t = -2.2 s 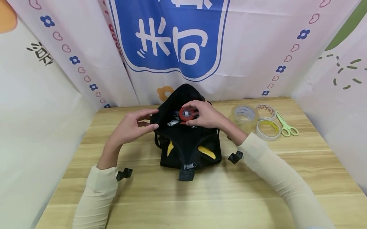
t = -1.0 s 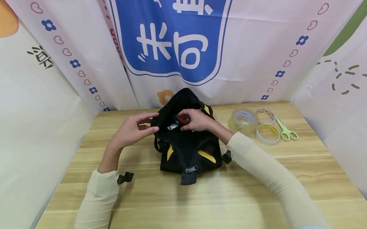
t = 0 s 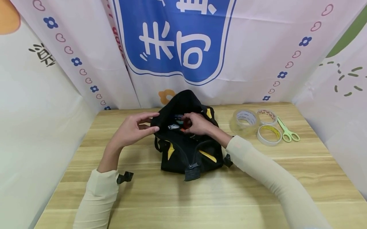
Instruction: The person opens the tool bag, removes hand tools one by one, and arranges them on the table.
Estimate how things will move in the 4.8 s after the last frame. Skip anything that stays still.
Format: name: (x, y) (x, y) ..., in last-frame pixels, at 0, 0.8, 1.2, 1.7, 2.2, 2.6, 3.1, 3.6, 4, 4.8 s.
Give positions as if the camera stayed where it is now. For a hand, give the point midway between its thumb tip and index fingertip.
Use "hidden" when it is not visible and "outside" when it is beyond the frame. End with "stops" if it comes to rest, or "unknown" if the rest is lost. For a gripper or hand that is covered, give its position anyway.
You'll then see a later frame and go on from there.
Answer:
red tape roll: (187, 123) (187, 123) (188, 126) (185, 128) (186, 121) (200, 116) (224, 120) (241, 128) (254, 135) (260, 148)
right hand: (178, 126) (182, 119) (182, 121) (179, 123) (183, 116) (199, 110) (225, 115) (242, 124) (255, 131) (260, 143)

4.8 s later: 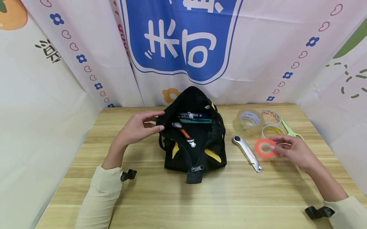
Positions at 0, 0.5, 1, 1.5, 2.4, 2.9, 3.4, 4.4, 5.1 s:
right hand: (264, 143) (263, 148) (263, 149) (253, 129) (212, 111) (197, 108) (184, 111) (177, 127) (179, 132)

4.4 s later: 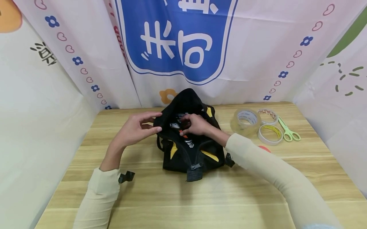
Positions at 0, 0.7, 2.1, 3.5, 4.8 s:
black and orange utility knife: (183, 134) (183, 133) (202, 116) (281, 139) (290, 165)
right hand: (175, 127) (176, 132) (199, 116) (274, 140) (284, 162)

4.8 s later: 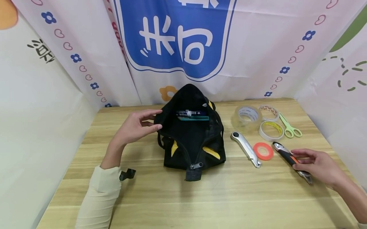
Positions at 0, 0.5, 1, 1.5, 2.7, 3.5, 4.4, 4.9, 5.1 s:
right hand: (285, 159) (283, 155) (263, 135) (235, 121) (196, 104) (175, 115) (176, 115) stops

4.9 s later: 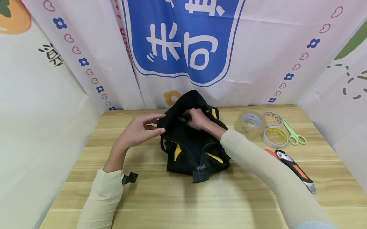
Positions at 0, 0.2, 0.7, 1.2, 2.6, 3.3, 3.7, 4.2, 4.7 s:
blue and white glue stick: (186, 121) (187, 122) (192, 118) (215, 112) (300, 144) (299, 156) stops
right hand: (181, 119) (181, 121) (187, 120) (213, 116) (298, 148) (297, 160) (296, 158) (284, 136) (240, 118)

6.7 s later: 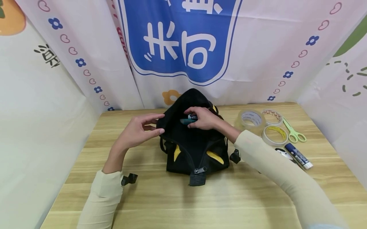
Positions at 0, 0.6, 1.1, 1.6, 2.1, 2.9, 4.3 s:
teal box cutter: (188, 122) (187, 122) (185, 129) (186, 130) (183, 126) (196, 119) (286, 133)
right hand: (181, 119) (182, 122) (183, 126) (184, 127) (179, 125) (190, 118) (271, 127)

